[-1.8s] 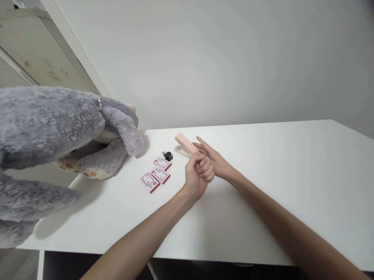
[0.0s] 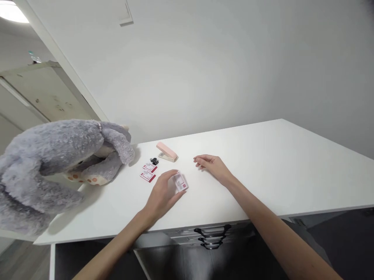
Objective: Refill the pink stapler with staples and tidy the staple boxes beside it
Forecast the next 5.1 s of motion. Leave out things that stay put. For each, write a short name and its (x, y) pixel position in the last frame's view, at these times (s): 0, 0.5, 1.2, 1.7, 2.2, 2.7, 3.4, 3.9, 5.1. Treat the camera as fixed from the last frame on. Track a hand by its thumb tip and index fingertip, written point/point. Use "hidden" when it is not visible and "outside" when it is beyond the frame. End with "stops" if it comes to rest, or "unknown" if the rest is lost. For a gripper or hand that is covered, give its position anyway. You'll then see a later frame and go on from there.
red and white staple box: (180, 183) (197, 157) (189, 154) (191, 154) (192, 154) (193, 155) (180, 177) (135, 192) (139, 183)
left hand: (181, 190)/(177, 172) (200, 159)/(194, 150) (183, 147)/(184, 151) (192, 153)/(186, 150) (189, 153)/(185, 149) (194, 155)/(194, 146) (181, 173)/(181, 167) (144, 193)/(135, 181) (198, 165)/(200, 166)
right hand: (196, 159)/(194, 160) (200, 155)/(192, 158) (205, 149)/(200, 150) (198, 156)/(198, 155) (205, 148)/(202, 149) (197, 155)/(199, 153) (203, 149)/(203, 154) (202, 152)/(202, 157) (198, 157)/(200, 162)

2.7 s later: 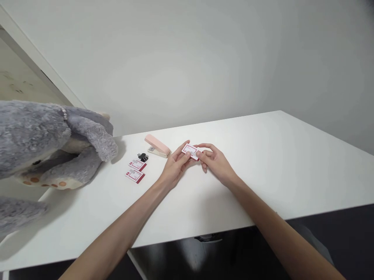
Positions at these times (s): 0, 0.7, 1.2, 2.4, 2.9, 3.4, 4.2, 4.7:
red and white staple box: (191, 152) (175, 179) (117, 199) (120, 188) stops
left hand: (192, 152)/(191, 141) (176, 174)/(176, 166) (130, 200)/(117, 185) (195, 163)/(197, 163) (195, 169)/(193, 171) stops
right hand: (196, 152)/(197, 148) (204, 144)/(201, 150) (202, 149)/(200, 153) (197, 154)/(198, 159) (194, 160)/(197, 164) stops

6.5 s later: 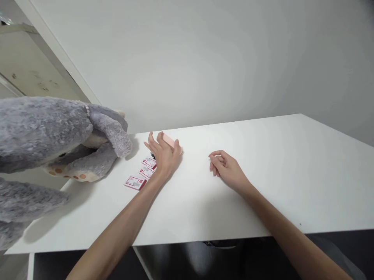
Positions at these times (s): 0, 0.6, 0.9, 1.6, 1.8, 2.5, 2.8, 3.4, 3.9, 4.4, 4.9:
pink stapler: (169, 142) (185, 143) (193, 147) (201, 151) (202, 151) (212, 155) (213, 155) (215, 155) (216, 155) (220, 156) (222, 158)
left hand: (177, 142)/(162, 131) (190, 148)/(183, 137) (196, 152)/(188, 139) (188, 149)/(189, 147) (185, 151)/(188, 146) (204, 157)/(203, 158) (206, 158)/(203, 161) (209, 161)/(204, 162) (208, 164)/(210, 165) (206, 165)/(210, 154) (202, 162)/(206, 156)
right hand: (210, 155)/(210, 160) (213, 153)/(213, 154) (214, 153)/(214, 152) (212, 153)/(213, 149) (210, 158)/(210, 149) (208, 158)/(210, 152) (209, 157)/(211, 151) (212, 155)/(212, 150) (216, 150)/(214, 149) (241, 137)/(231, 139) (243, 144)/(246, 140)

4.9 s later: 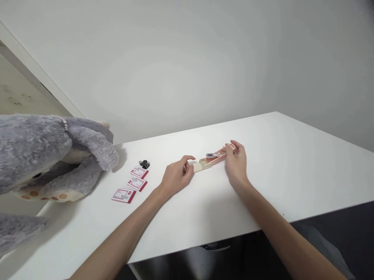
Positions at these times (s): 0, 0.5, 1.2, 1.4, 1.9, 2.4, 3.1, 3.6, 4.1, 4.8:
pink stapler: (209, 161) (209, 162) (206, 163) (207, 164) (212, 166) (222, 170) (228, 167) stops
red and white staple box: (124, 195) (124, 195) (124, 195) (124, 195) hidden hidden hidden hidden hidden (194, 199)
left hand: (191, 167)/(195, 161) (187, 164)/(194, 164) (189, 167)/(196, 168) (189, 167)/(194, 164) (146, 182)/(131, 168) (147, 183)/(132, 168) (140, 187)/(119, 173) (137, 199)/(131, 181) (125, 188)/(102, 177) (203, 204)/(201, 184)
right hand: (228, 146)/(231, 142) (229, 150)/(228, 145) (226, 151)/(220, 149) (226, 151)/(221, 150) (233, 155)/(234, 150) (240, 165)/(241, 160) (237, 173)/(233, 170) (237, 172)/(233, 170) (237, 173)/(233, 171) (219, 188)/(213, 187)

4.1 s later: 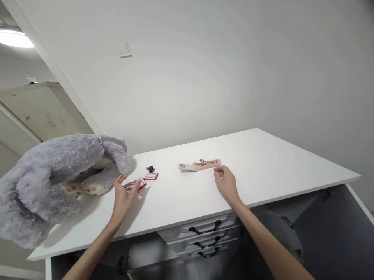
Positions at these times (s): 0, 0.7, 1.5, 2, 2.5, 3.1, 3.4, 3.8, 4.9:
red and white staple box: hidden (183, 184) (204, 173) (200, 168) (197, 167) (198, 166) (200, 169) (200, 169) (195, 164)
left hand: (140, 180)/(125, 173) (190, 191)/(187, 174) (201, 171)/(197, 164) (195, 166)/(192, 164) (193, 163)/(194, 164) (194, 166)/(192, 163) (196, 168)/(195, 164) (197, 170)/(196, 165) (189, 162)/(187, 158)
right hand: (217, 172)/(215, 171) (200, 179)/(198, 181) (207, 170)/(205, 180) (208, 168)/(205, 174) (206, 169)/(205, 173) (207, 173)/(206, 172) (205, 176)/(204, 177) (205, 177)/(204, 176) (207, 174)/(207, 177)

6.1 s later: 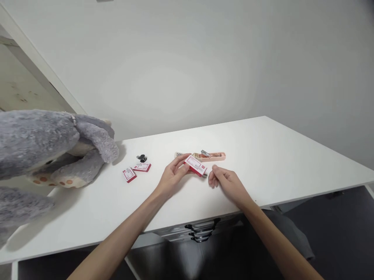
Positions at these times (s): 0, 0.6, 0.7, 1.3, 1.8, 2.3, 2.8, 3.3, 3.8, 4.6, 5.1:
pink stapler: (202, 157) (202, 157) (202, 157) (202, 157) (201, 156) (196, 156) (187, 150) stops
red and white staple box: (196, 165) (112, 188) (109, 189) (114, 187) (118, 186) stops
strip of staples: (205, 176) (205, 176) (205, 176) (204, 176) (205, 170) (210, 158) (204, 131) (200, 141) (196, 146) stops
left hand: (188, 165)/(190, 156) (105, 177)/(107, 176) (104, 178)/(105, 176) (128, 175)/(125, 165) (175, 151)/(174, 147) (175, 151)/(177, 151) (168, 149)/(172, 152) stops
right hand: (212, 166)/(210, 183) (208, 170)/(209, 185) (208, 170)/(209, 184) (204, 176)/(203, 174) (206, 171)/(205, 171) (211, 157)/(212, 158) (206, 128)/(207, 130) (200, 141)/(200, 141) (198, 146)/(195, 148) stops

